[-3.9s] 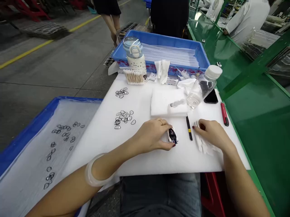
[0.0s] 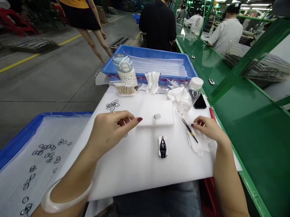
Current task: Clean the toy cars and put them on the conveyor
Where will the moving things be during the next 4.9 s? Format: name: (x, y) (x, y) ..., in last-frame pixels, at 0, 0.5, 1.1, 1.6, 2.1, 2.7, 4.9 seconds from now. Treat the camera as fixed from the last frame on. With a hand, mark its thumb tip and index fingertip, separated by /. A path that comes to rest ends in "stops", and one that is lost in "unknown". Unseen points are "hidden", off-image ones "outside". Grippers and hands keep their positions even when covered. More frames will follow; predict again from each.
black tweezers with yellow band: (190, 130) (189, 126) (176, 131) stops
white wiping cloth: (199, 142) (199, 142) (199, 143) (194, 145) (191, 141) (172, 168) hidden
left hand: (142, 118)/(134, 124) (164, 149)/(162, 152) (165, 148)/(165, 151) (165, 148)/(166, 149) (166, 148)/(170, 141) (172, 156)/(157, 160) (165, 154)/(163, 154)
right hand: (195, 123)/(197, 125) (190, 129)/(198, 134) (193, 127)/(197, 129) (182, 131)/(184, 130) (180, 142)/(182, 141) (179, 149)/(178, 150) unknown

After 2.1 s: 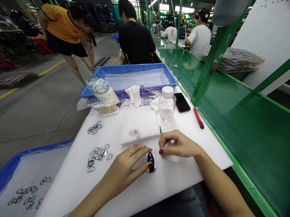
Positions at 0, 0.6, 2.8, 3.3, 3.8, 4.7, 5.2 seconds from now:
white wiping cloth: (171, 149) (153, 183) hidden hidden (179, 94) (202, 106) (207, 107)
clear bottle with white cap: (167, 105) (167, 105) (167, 105) (167, 105) (167, 105) (217, 90) (195, 101)
small black-rimmed oval part: hidden hidden hidden (104, 158) (111, 159) (123, 159) (128, 168)
left hand: (149, 162)/(153, 153) (150, 171)/(137, 179) (146, 169)/(147, 169) (99, 160)/(106, 159) (104, 158)/(107, 160) (118, 158)/(125, 159) unknown
right hand: (159, 153)/(162, 151) (154, 162)/(158, 162) unknown

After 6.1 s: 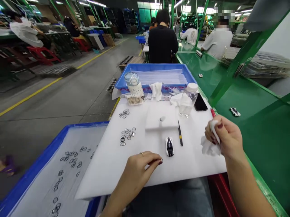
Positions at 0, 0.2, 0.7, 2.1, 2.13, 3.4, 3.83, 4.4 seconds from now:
white wiping cloth: (211, 140) (203, 154) (200, 156) (167, 155) (166, 156) (176, 144) (175, 145) (179, 147)
small black-rimmed oval part: (161, 161) (157, 157) hidden hidden hidden hidden hidden hidden
left hand: (158, 158)/(161, 160) (154, 157)/(157, 160) (153, 159)/(156, 160) (164, 156)/(164, 156) (164, 156)/(164, 156) (167, 148)/(168, 146) (167, 148)/(169, 141) (174, 155)/(170, 140)
right hand: (219, 117)/(217, 127) (207, 136)/(205, 146) (198, 143)/(201, 145) (169, 160)/(164, 158) (169, 162)/(164, 160) (175, 146)/(174, 145) (174, 146)/(174, 146) (179, 148)/(176, 147)

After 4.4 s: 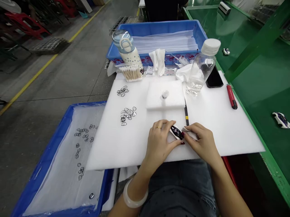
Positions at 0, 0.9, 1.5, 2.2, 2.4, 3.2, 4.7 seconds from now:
white wiping cloth: (185, 130) (184, 129) (179, 136) (185, 128) (184, 128) (183, 128) (204, 117)
left hand: (179, 138)/(175, 122) (172, 134)/(173, 124) (169, 134)/(170, 123) (171, 134)/(170, 123) (171, 134)/(170, 123) (172, 136)/(171, 123) (170, 135)/(169, 125)
right hand: (185, 131)/(182, 130) (182, 131)/(182, 131) (179, 140)/(176, 137) (184, 129)/(182, 127) (182, 131)/(181, 128) (182, 131)/(182, 129) (198, 108)/(195, 107)

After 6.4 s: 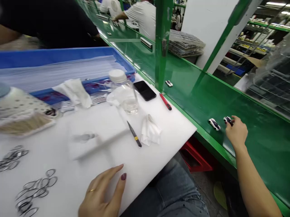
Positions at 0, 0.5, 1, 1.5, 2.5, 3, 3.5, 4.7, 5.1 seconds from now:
black and white toy car: (228, 121) (121, 170) (117, 175) (118, 177) (124, 173) (124, 173) hidden (127, 168) (129, 168)
clear plastic syringe: (84, 138) (84, 138) (101, 119) (110, 121) (131, 122) (125, 127) (138, 124) (143, 146) (144, 147)
right hand: (226, 121)/(229, 115) (106, 156)/(110, 148) (85, 130)/(92, 133) (95, 129)/(94, 131) (117, 128)/(132, 140) (113, 135)/(124, 144) (124, 142)/(141, 144) (143, 139)/(144, 159) (147, 136)/(142, 161)

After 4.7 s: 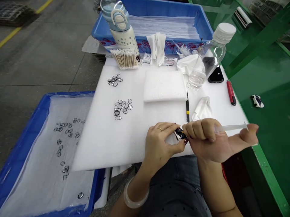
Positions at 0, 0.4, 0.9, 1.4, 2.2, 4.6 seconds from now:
black and white toy car: (180, 134) (181, 135) (181, 135) (181, 134) (183, 140) (181, 138)
clear plastic syringe: (222, 128) (223, 129) (225, 135) (225, 136) (182, 76) (182, 76)
left hand: (182, 138)/(182, 128) (182, 138)/(182, 128) (182, 138)/(181, 128) (183, 138)/(181, 128) (177, 143)/(182, 130) (144, 116)/(145, 113)
right hand: (259, 124)/(214, 140) (268, 124)/(213, 141) (273, 133)/(213, 144) (275, 138)/(212, 146) (259, 104)/(264, 100) unknown

